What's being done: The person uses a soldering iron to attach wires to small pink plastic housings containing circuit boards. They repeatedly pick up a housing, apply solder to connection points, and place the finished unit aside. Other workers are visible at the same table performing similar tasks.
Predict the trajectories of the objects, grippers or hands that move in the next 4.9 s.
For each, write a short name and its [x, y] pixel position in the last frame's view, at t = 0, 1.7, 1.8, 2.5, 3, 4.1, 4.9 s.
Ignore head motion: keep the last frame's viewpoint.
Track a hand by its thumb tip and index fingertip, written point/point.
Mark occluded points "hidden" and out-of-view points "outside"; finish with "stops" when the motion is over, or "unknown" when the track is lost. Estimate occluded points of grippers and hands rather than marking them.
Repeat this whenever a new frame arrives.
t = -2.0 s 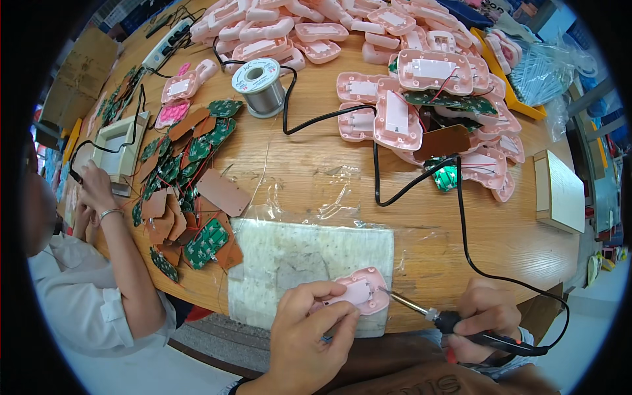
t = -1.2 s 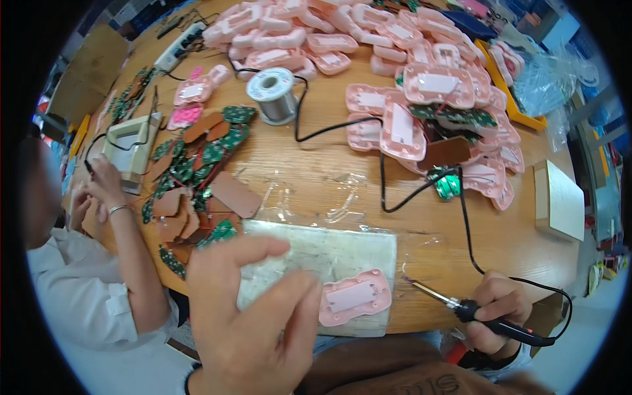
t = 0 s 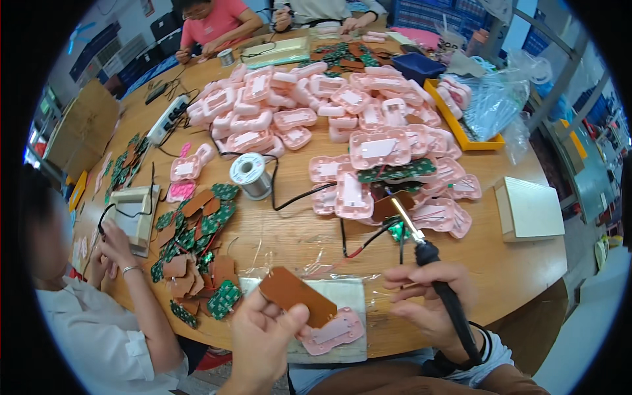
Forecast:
black soldering iron: [428, 256] [432, 304] [435, 309] [408, 346] [410, 343] [415, 339] [405, 338]
pink plastic housing: [333, 332] [333, 332] [333, 332] [340, 324] stops
left hand: [302, 306]/[296, 289] [338, 346]/[334, 343] [341, 341]/[336, 339] [343, 334]/[337, 332] [343, 334]/[337, 332] [342, 334]/[338, 333] [342, 329]/[338, 332]
right hand: [387, 307]/[416, 271] [423, 342]/[448, 295] [428, 341]/[451, 301] [410, 361]/[420, 343] [409, 359]/[420, 341] [415, 355]/[427, 336] [406, 354]/[414, 342]

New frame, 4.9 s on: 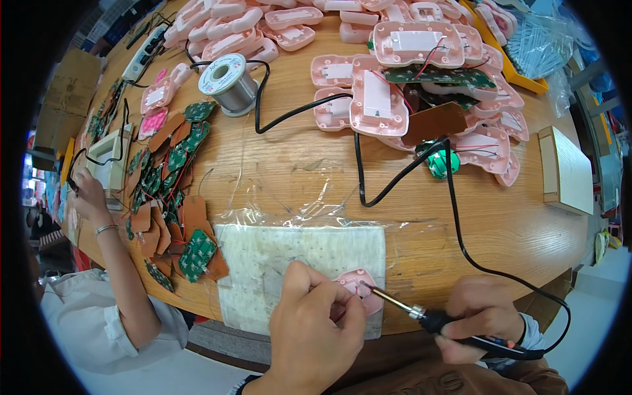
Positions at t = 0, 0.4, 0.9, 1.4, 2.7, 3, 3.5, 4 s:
black soldering iron: [436, 321] [444, 319] [467, 315] [490, 295] [493, 274] [490, 283] [490, 278] [485, 281]
pink plastic housing: [354, 291] [355, 290] [353, 290] [310, 293] [412, 44] stops
pink plastic housing: hidden hidden hidden hidden [308, 247] [329, 275] [335, 283] [335, 283]
left hand: [351, 300]/[346, 304] [352, 302]/[346, 305] [351, 299]/[342, 305] [337, 316]/[313, 258] [270, 292]/[265, 266] [379, 304]/[367, 274] [343, 206]/[336, 199] [342, 196]/[336, 187]
right hand: [433, 342]/[448, 331] [438, 339]/[457, 326] [461, 333]/[482, 321] [482, 313]/[505, 300] [491, 295]/[510, 279] [488, 301]/[509, 287] [489, 299]/[510, 283] [481, 301]/[505, 284]

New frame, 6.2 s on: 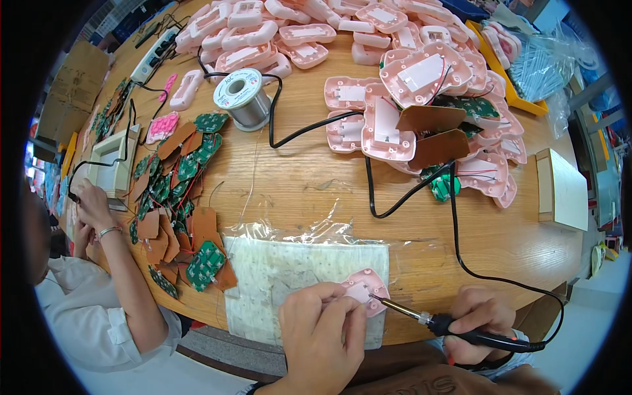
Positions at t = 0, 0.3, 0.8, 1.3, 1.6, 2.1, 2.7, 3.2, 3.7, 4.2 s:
black soldering iron: [441, 324] [444, 324] [441, 323] [480, 297] [473, 294] [490, 299] [463, 287] [462, 270] [492, 246] [500, 288]
green and brown circuit board: [205, 266] [205, 266] [205, 266] [205, 266] [216, 262] [218, 277] [323, 328] [391, 334] [375, 371] [365, 380]
left hand: [358, 311]/[352, 308] [357, 309]/[351, 305] [359, 312]/[355, 307] [275, 270]/[275, 250] [218, 282]/[193, 263] [203, 286]/[183, 288] [306, 343]/[273, 328] [400, 331]/[393, 292] [413, 335]/[414, 318] [354, 340]/[347, 336]
right hand: [440, 342]/[455, 325] [441, 344]/[456, 326] [441, 340]/[454, 327] [483, 313]/[498, 294] [475, 312]/[492, 294] [489, 321]/[509, 298] [415, 360]/[424, 313] [415, 327]/[449, 300] [436, 327]/[481, 294] [483, 325]/[518, 287]

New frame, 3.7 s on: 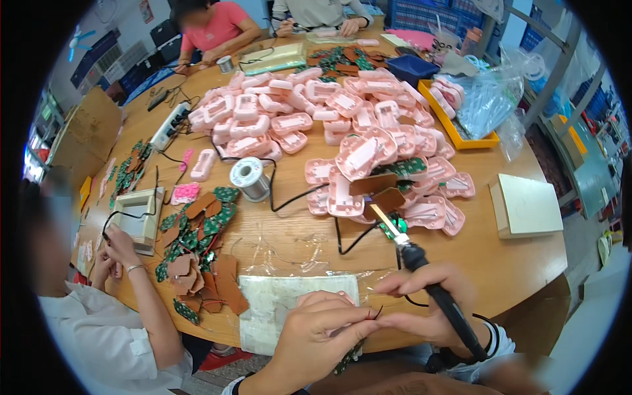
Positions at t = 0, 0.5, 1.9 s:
black soldering iron: [413, 257] [438, 289] [408, 325]
left hand: [372, 327]/[370, 313] [334, 339]/[329, 335] [338, 326]/[333, 319]
right hand: [385, 317]/[409, 288] [430, 318]/[455, 286] [409, 338]/[417, 325]

